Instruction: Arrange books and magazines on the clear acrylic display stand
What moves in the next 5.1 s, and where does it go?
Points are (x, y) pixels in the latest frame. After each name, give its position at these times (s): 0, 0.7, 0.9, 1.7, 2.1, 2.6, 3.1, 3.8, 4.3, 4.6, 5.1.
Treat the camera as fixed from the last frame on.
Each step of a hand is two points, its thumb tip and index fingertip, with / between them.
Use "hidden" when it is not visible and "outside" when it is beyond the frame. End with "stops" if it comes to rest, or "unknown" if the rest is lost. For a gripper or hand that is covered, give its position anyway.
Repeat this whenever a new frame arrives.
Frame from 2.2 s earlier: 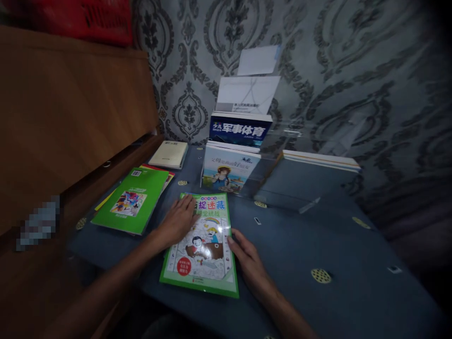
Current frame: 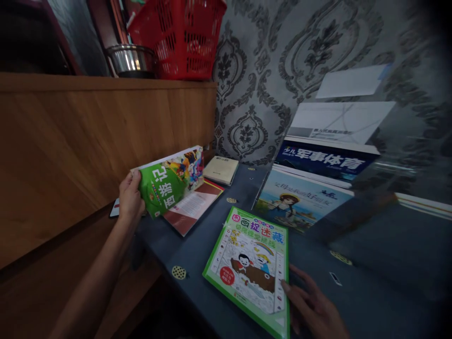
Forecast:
green Journey to the West book: (172, 180) (253, 267) (254, 279) (251, 286) (250, 282) (267, 260) (271, 247) (265, 270) (260, 277) (261, 280) (270, 271)
left hand: (141, 167)/(144, 172) (250, 194)/(240, 203) (278, 212)/(263, 220) (237, 265)/(231, 232) (222, 237)/(219, 222) (220, 208)/(218, 205) (243, 196)/(240, 198) (240, 216)/(239, 217) (240, 234)/(239, 221) (283, 249)/(281, 231) outside/(335, 333)
right hand: (277, 278)/(277, 265) (327, 275)/(267, 268) (292, 281)/(264, 268) (277, 283)/(263, 265) (290, 291)/(268, 263) (330, 214)/(296, 203) (308, 242)/(283, 232) (296, 266)/(283, 247) (291, 267)/(276, 258) (311, 262)/(273, 254) (328, 265)/(277, 251)

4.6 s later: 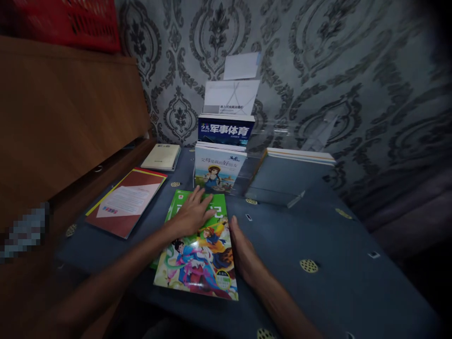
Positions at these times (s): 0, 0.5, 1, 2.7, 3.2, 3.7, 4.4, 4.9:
green Journey to the West book: (199, 244) (200, 233) (196, 241) (205, 220) (211, 213) (371, 14) outside (369, 17)
left hand: (214, 211)/(213, 198) (226, 280)/(241, 257) (169, 261)/(174, 229) unknown
right hand: (228, 214)/(207, 218) (239, 211)/(210, 215) (212, 233)/(210, 220) (250, 239)/(229, 208) (259, 228)/(235, 201) unknown

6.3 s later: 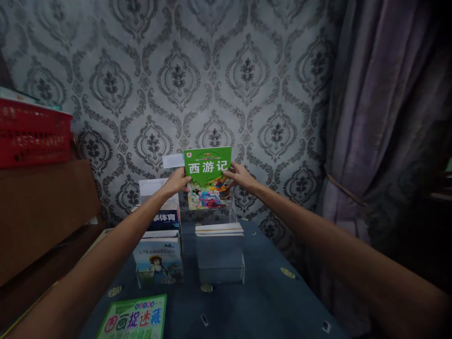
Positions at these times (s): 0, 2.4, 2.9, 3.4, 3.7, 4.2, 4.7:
left hand: (193, 180)/(195, 170) (195, 170)/(192, 169) unknown
right hand: (221, 172)/(220, 165) (223, 173)/(224, 178) (223, 173)/(223, 178) (225, 175)/(225, 179) (236, 182)/(236, 184) (216, 193)/(218, 197) (200, 206)/(197, 208)

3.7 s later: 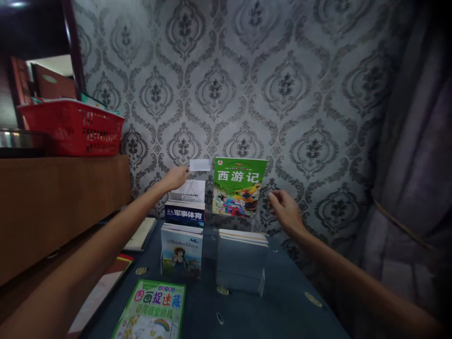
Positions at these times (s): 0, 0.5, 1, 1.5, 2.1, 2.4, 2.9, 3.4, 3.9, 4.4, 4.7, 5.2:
cream Three Kingdoms book with green band: (141, 234) (141, 234) (141, 234) (141, 234) (141, 234) (141, 234) (141, 234) (141, 234) (129, 231) (128, 229) (111, 246) (74, 292)
left hand: (189, 175)/(190, 176) (183, 186)/(183, 186) (186, 189)/(183, 189) (186, 191)/(182, 189) (184, 193)/(182, 195) (180, 196)/(179, 201) (166, 199)/(170, 198) (122, 240)/(120, 238) (130, 251)/(128, 240) (121, 242)/(125, 242) (97, 273)/(104, 272) (49, 320)/(63, 316)
right hand: (266, 194)/(265, 196) (244, 202)/(245, 206) (228, 211)/(223, 212) (208, 211)/(204, 207) (208, 223)/(202, 222) (207, 223)/(201, 222) (201, 222)/(197, 222) (204, 214)/(208, 215) (137, 294)/(133, 297) (120, 294)/(119, 299) (126, 296)/(122, 290) (125, 289)/(114, 283)

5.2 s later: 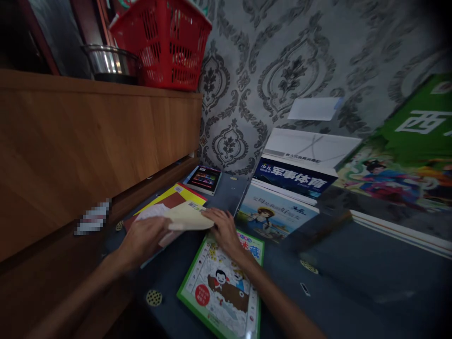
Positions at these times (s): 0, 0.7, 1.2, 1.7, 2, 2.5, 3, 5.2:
cream Three Kingdoms book with green band: (185, 218) (216, 267) (226, 286) (227, 286) (226, 286) (226, 285) (230, 287) outside
left hand: (166, 227)/(172, 227) (229, 207)/(216, 216) (218, 223)/(221, 225) (242, 276)/(245, 248) (255, 270)/(250, 243) (223, 268)/(222, 237) (197, 288)/(197, 266) outside
right hand: (208, 224)/(199, 216) (239, 296)/(228, 273) (252, 329)/(241, 308) (247, 326)/(240, 305) (245, 326)/(240, 304) (245, 326)/(240, 305) (251, 332)/(241, 308) unknown

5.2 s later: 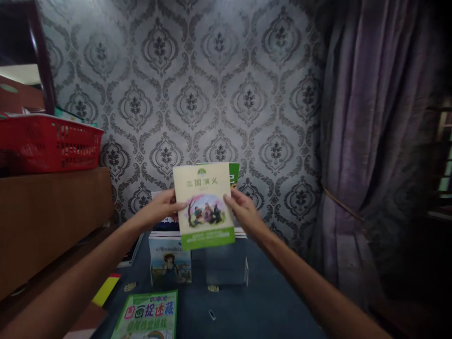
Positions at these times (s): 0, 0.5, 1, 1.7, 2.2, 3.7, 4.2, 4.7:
green Journey to the West book: (234, 172) (234, 172) (234, 172) (234, 172) (234, 172) (230, 180) (225, 180) (203, 181)
cream Three Kingdoms book with green band: (205, 205) (217, 170) (219, 176) (218, 178) (216, 185) (214, 190) (205, 190) (181, 180)
left hand: (191, 205)/(193, 198) (203, 172)/(204, 167) (204, 176)/(207, 170) (203, 177)/(205, 172) (203, 182)/(204, 179) (203, 188)/(203, 185) (193, 187)/(192, 185) (168, 188)/(167, 185)
right hand: (222, 196)/(217, 192) (233, 168)/(230, 167) (233, 173)/(230, 172) (231, 175)/(229, 173) (229, 182)/(228, 181) unknown

